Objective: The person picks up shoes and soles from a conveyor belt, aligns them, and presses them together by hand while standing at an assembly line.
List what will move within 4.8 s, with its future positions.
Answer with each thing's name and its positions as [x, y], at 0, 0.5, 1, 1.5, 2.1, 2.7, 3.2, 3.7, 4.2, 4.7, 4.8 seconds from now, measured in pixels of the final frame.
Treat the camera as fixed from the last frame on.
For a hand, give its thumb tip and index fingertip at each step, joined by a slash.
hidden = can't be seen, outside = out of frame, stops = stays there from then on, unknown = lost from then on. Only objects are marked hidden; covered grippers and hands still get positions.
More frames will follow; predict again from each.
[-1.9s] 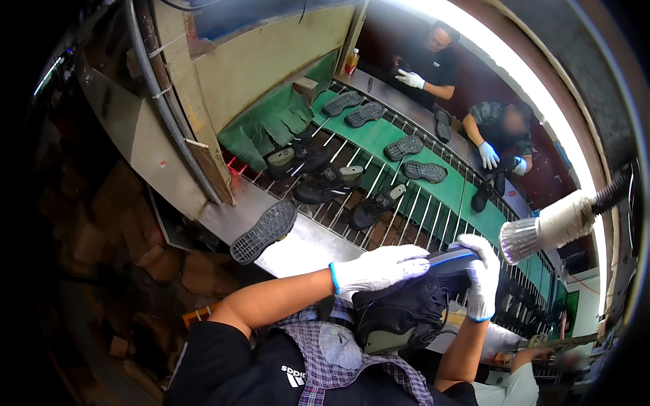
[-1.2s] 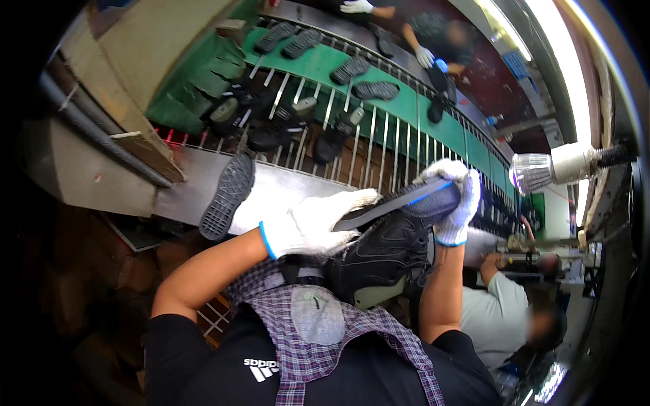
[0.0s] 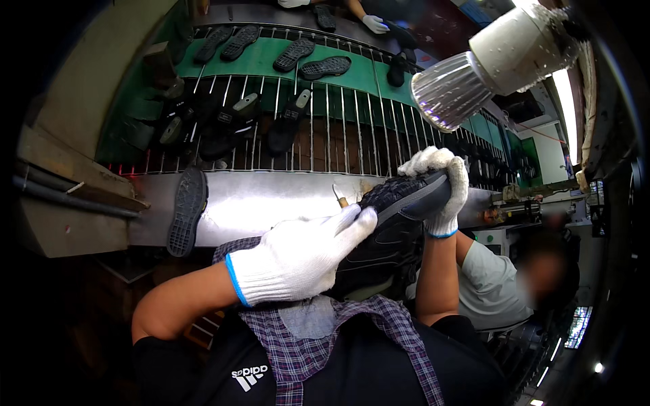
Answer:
black sneaker with grey sole: [384, 233] [354, 224] [298, 226] [291, 225] [317, 225] [320, 220] [316, 220] [300, 209] [284, 194] [305, 206] [315, 204]
wooden-handled knife: [340, 198] [340, 198] [340, 198] [356, 181] [362, 182] [356, 183] [349, 184] [340, 171] [334, 191] [338, 202] [338, 202]
left hand: [329, 254]/[369, 212] [337, 161]/[335, 148] [287, 149]/[302, 140] [305, 145]/[314, 136] [342, 143]/[352, 136] [349, 138]/[359, 128] [337, 134]/[348, 124] [305, 117]/[318, 116] [280, 154]/[275, 131] [284, 165]/[285, 152] [262, 177]/[269, 171]
right hand: [456, 162]/[432, 166] [427, 130]/[391, 143] [330, 153]/[332, 139] [353, 181]/[348, 182] [364, 197]/[373, 188] [355, 196]/[363, 190] [350, 192]/[359, 193] [333, 182]/[324, 184] [327, 194]/[336, 191] [320, 145]/[310, 128] [328, 150]/[326, 127]

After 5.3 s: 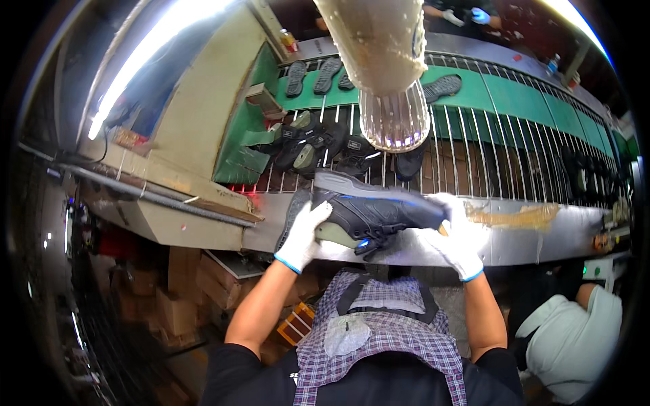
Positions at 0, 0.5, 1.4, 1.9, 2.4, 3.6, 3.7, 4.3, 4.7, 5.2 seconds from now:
black sneaker with grey sole: [374, 213] [383, 225] [403, 216] [403, 220] [413, 226] [398, 267] [393, 265] [355, 235] [448, 143] [457, 160]
black shoe upper on green last: [409, 160] [409, 160] [409, 160] [409, 160] [409, 160] [409, 160] [409, 160] [409, 160] [409, 160] [308, 166]
left hand: [331, 207]/[338, 197] [369, 246]/[378, 199] [379, 237]/[376, 193] [387, 243]/[375, 201] [397, 248]/[384, 208] [400, 301]/[410, 278] [396, 303]/[408, 279] [342, 278]/[339, 255] [320, 279]/[307, 268] [358, 294]/[348, 292]
right hand: [417, 235]/[430, 203] [383, 224]/[391, 193] [417, 212]/[418, 199] [404, 209]/[406, 200] [407, 203]/[406, 200] [425, 267]/[423, 260] [419, 273]/[423, 260] [425, 235]/[415, 236] [465, 153]/[474, 154] [439, 136]/[442, 142]

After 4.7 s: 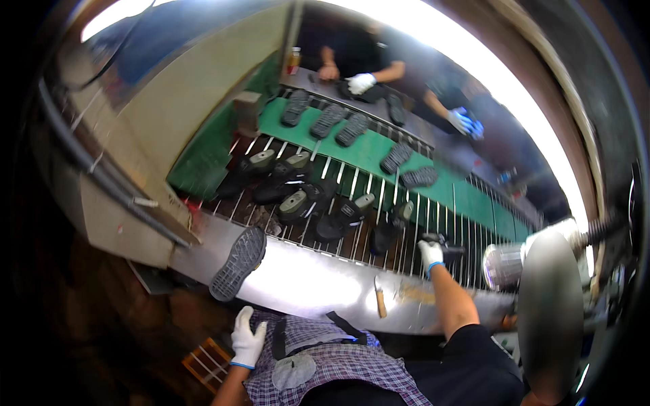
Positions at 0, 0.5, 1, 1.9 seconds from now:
black sneaker with grey sole: [441, 249] [442, 265] stops
black shoe upper on green last: [391, 228] [400, 235] [357, 287] [299, 295]
left hand: [267, 327]/[253, 311] [297, 345]/[284, 340] [302, 283]/[287, 270] [319, 291]/[316, 273]
right hand: [423, 243]/[428, 245] [405, 219]/[404, 224] [376, 274]/[367, 258] [334, 276]/[318, 274]

